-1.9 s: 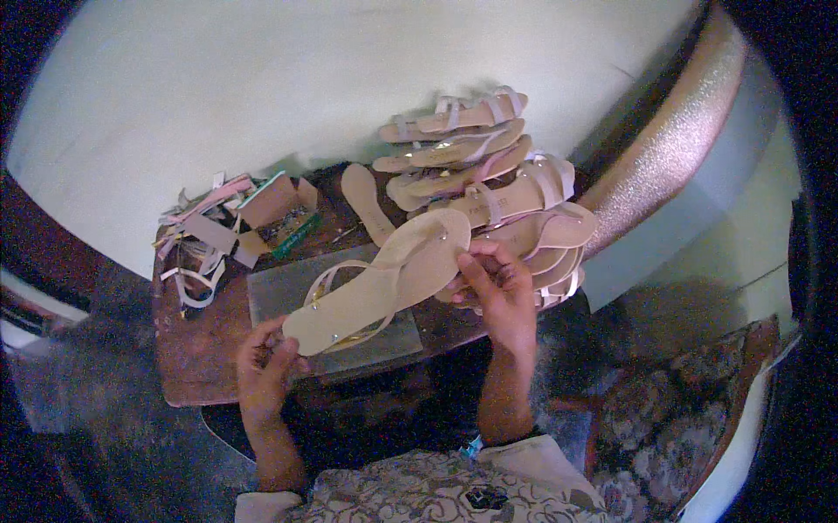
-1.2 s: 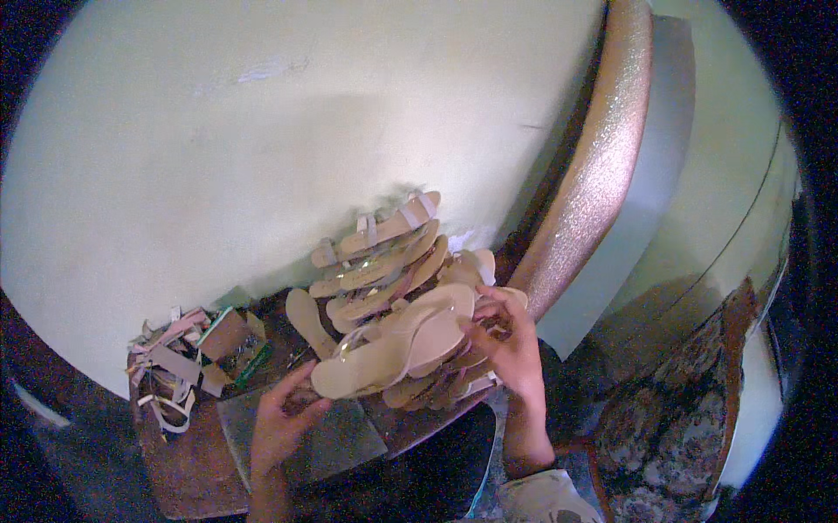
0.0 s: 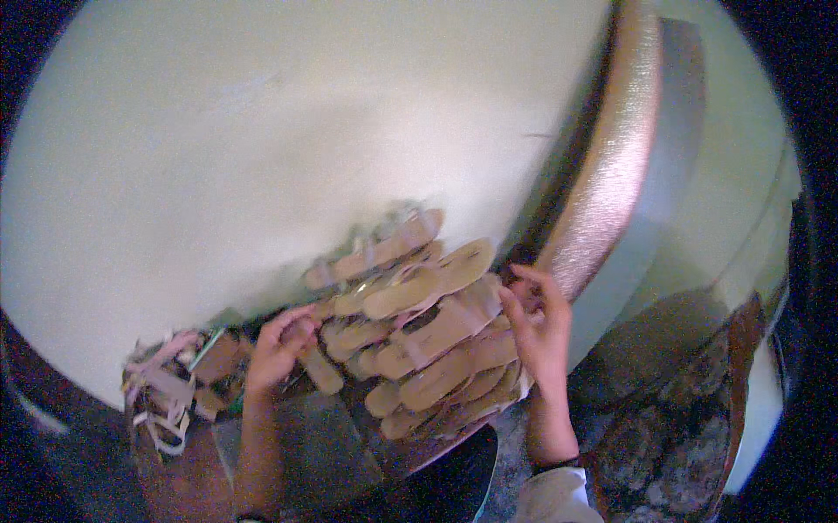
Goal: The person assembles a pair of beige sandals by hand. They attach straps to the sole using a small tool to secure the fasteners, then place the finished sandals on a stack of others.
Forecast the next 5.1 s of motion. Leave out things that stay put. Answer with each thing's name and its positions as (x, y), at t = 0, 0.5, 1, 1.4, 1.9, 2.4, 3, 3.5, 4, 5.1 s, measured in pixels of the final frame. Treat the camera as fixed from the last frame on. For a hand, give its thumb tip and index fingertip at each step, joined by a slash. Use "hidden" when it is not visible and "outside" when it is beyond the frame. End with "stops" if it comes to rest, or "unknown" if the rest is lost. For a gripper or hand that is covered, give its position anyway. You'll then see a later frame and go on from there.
beige sandal sole with printed logo: (316, 365) (316, 365) (326, 352) (325, 352) (318, 370) (260, 444) (296, 464) stops
left hand: (312, 328)/(313, 312) (272, 396)/(273, 386) (309, 331)/(307, 326) (311, 313)/(308, 308) (303, 319)/(299, 307) (201, 439)/(193, 417) (235, 489)/(236, 480) (199, 474)/(199, 467) (149, 412)/(148, 409) (165, 415)/(158, 401)
right hand: (507, 295)/(519, 275) (321, 423)/(319, 405) (325, 408)/(346, 378) (330, 399)/(347, 377) (332, 413)/(344, 393) (335, 471)/(324, 441) (342, 446)/(339, 430) (314, 422)/(314, 413) (203, 418)/(201, 409) (139, 374)/(139, 364)

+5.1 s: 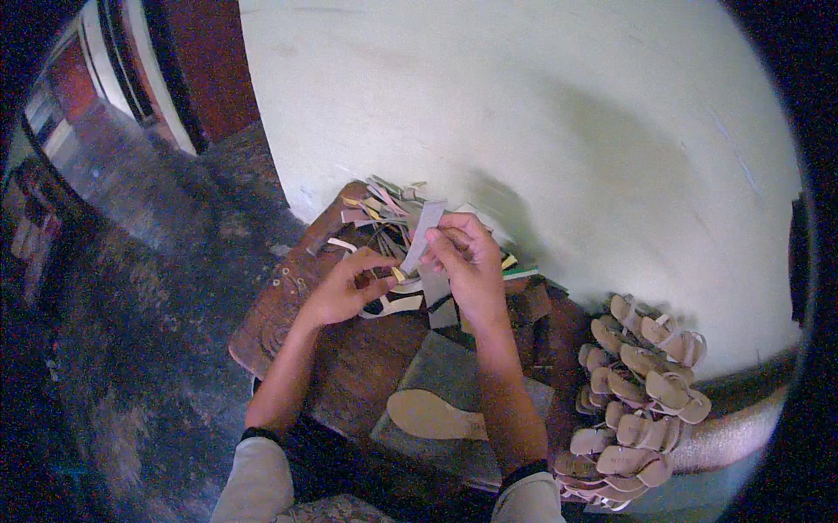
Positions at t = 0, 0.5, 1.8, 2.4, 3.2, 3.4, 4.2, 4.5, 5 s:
beige sandal sole with printed logo: (443, 418) (443, 418) (465, 423) (467, 425) (467, 427) (465, 429) (465, 425) (465, 424) (475, 414)
beige sandal strap: (423, 235) (463, 340) (497, 373) (490, 360) (483, 377) (484, 360) (475, 353) (475, 352) (488, 337)
left hand: (392, 282)/(395, 262) (417, 375)/(418, 368) (441, 413)/(438, 403) (442, 404)/(438, 398) (434, 402)/(436, 391) (434, 402)/(435, 394) (430, 403)/(431, 394) (432, 402)/(435, 392) (438, 392)/(440, 381)
right hand: (430, 235)/(436, 225) (493, 326)/(512, 286) (463, 398)/(464, 398) (456, 400)/(459, 398) (499, 367)/(503, 360) (504, 328)/(507, 322) (493, 323)/(497, 318) (506, 312)/(511, 304) (533, 374)/(537, 368)

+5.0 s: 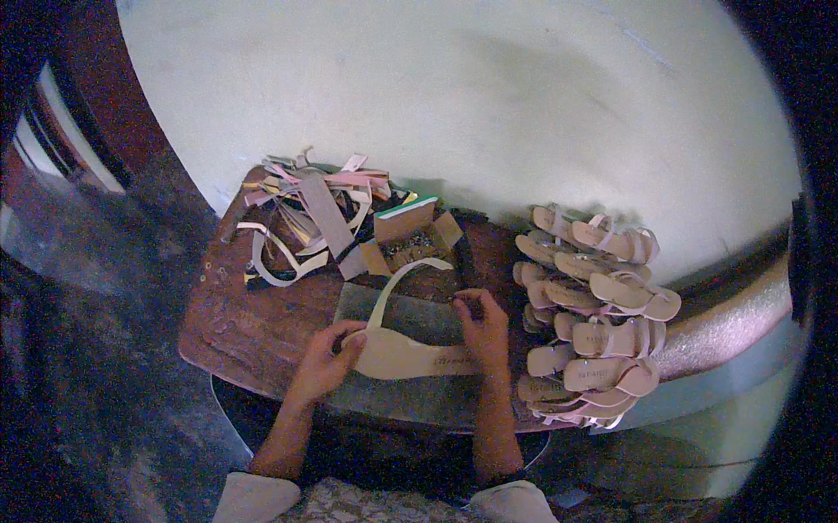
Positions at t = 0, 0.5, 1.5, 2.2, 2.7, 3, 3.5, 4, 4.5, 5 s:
beige sandal sole with printed logo: (416, 358) (442, 388) (447, 404) (440, 411) stops
beige sandal strap: (398, 275) (445, 298) (470, 320) (486, 333) (485, 372) (482, 382) (461, 412) (453, 410) (461, 402) (479, 375)
small metal fastener: (454, 299) (415, 369) (424, 384) (420, 388) hidden hidden hidden hidden hidden hidden
left hand: (363, 341)/(364, 330) (397, 367)/(401, 350) (411, 390)/(414, 373) (414, 390)/(416, 372) (419, 391)/(415, 374) (424, 393)/(417, 375) (419, 390)/(415, 378) (415, 382)/(411, 375) stops
right hand: (460, 302)/(464, 296) (422, 381)/(427, 368) (432, 392)/(438, 382) (430, 395)/(446, 363) (431, 388)/(444, 367) (437, 388)/(445, 374) (432, 389)/(442, 378) (429, 389)/(437, 377) (428, 382)/(434, 371) (426, 384)/(428, 367)

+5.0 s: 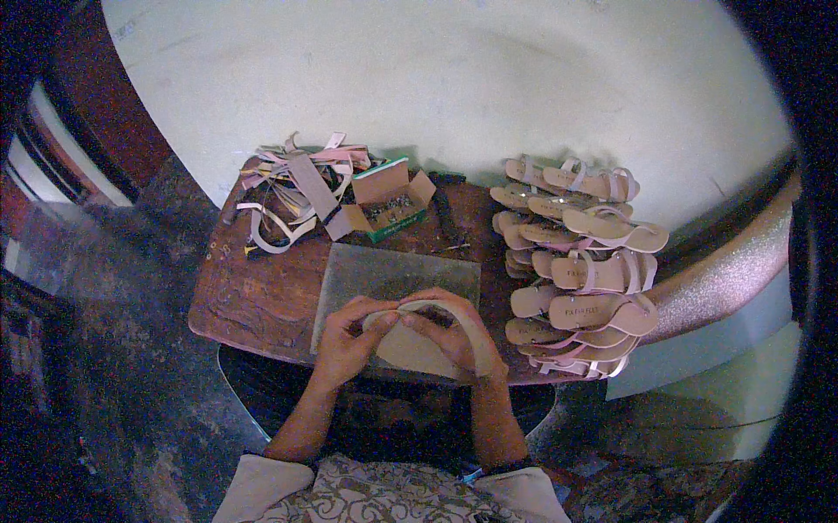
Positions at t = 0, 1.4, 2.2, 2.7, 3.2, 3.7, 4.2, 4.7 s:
beige sandal sole with printed logo: (422, 352) (412, 263) (379, 288) (307, 291) (315, 301) (333, 302) (332, 300) (316, 298)
beige sandal strap: (457, 311) (393, 294) (368, 354) (385, 369) (392, 374) (392, 377) (394, 358) (387, 328)
small metal fastener: hidden (352, 274) (354, 316) (355, 344) (359, 365) hidden hidden hidden
left hand: (394, 319)/(394, 309) (352, 296)/(348, 294) (354, 314)/(365, 303) (346, 315)/(340, 302) (355, 338)/(353, 322) (360, 338)/(360, 317) (374, 330)/(375, 315) (357, 312)/(356, 304)
right hand: (405, 321)/(407, 305) (422, 328)/(420, 321) (403, 355)/(400, 346) (408, 326)/(413, 313) (403, 331)/(402, 318) (400, 348)/(396, 324) (397, 327)/(393, 300) (407, 217)/(415, 212)

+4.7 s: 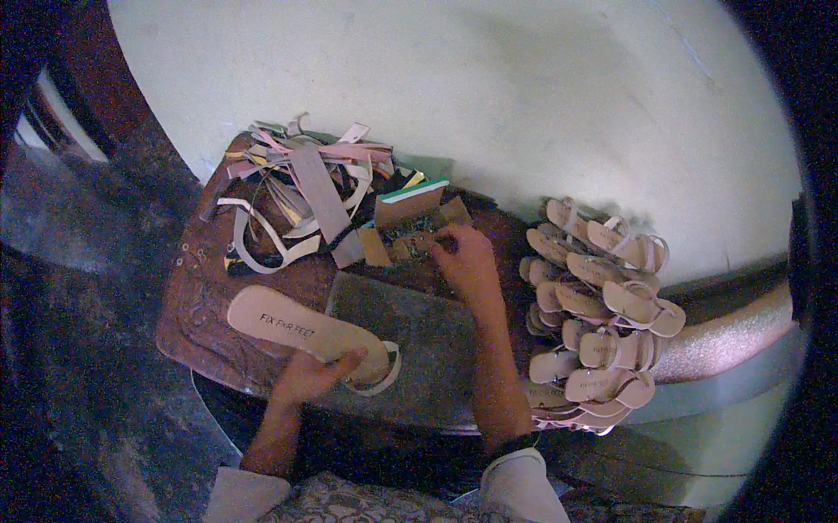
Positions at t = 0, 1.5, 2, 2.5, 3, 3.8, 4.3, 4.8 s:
beige sandal sole with printed logo: (310, 332) (301, 345) (299, 349) (303, 373) (321, 382) (325, 384) (332, 380) (330, 375)
beige sandal strap: (392, 375) (386, 391) (400, 394) (420, 393) (443, 401) (444, 402) (447, 409) (437, 401)
small metal fastener: hidden hidden hidden (384, 419) (407, 430) (402, 429) (399, 429) hidden
small metal fastener: hidden (427, 295) (447, 359) (432, 380) hidden hidden hidden hidden
left hand: (359, 356)/(356, 342) (353, 369)/(351, 354) (364, 375)/(359, 355) (382, 384)/(374, 363) (406, 397)/(403, 380) (405, 396)/(403, 379) (410, 399)/(411, 379) (401, 392)/(403, 374)
right hand: (428, 248)/(438, 243) (428, 297)/(428, 284) (453, 365)/(450, 344) (434, 388)/(439, 381) (425, 383)/(433, 379) (428, 382)/(441, 373) (428, 395)/(438, 368) (426, 393)/(437, 370)

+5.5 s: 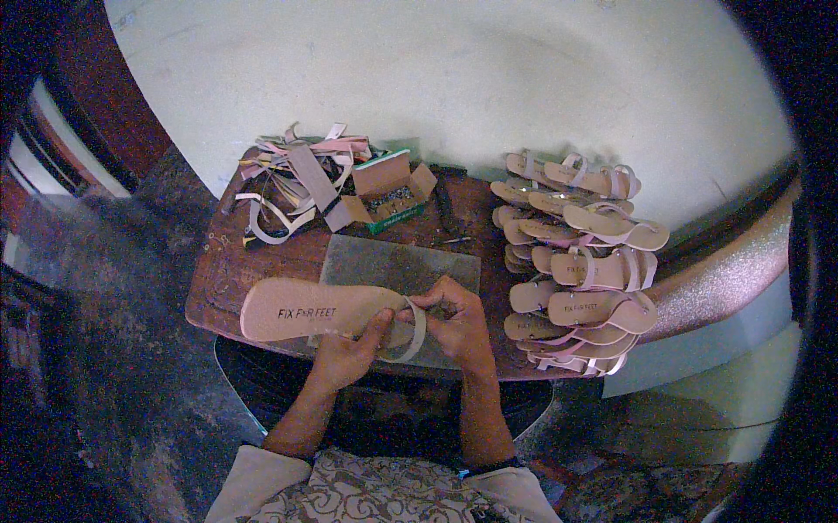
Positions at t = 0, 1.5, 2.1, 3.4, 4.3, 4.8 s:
beige sandal sole with printed logo: (330, 311) (322, 299) (330, 310) (300, 270) (308, 271) (309, 273)
beige sandal strap: (419, 332) (417, 332) (423, 335) (372, 288) (380, 284) (379, 302)
small metal fastener: (407, 302) (404, 306) (409, 304) (362, 267) (369, 266) (371, 279)
left hand: (386, 316)/(388, 317) (381, 312)/(383, 302) (388, 320)/(388, 312) (342, 272)/(343, 270) (348, 272)/(350, 270) (347, 283)/(348, 278)
right hand: (407, 317)/(417, 305) (405, 311)/(413, 295) (406, 313)/(418, 312) (403, 208)/(409, 202) (396, 200)/(406, 195) (412, 237)/(415, 231)

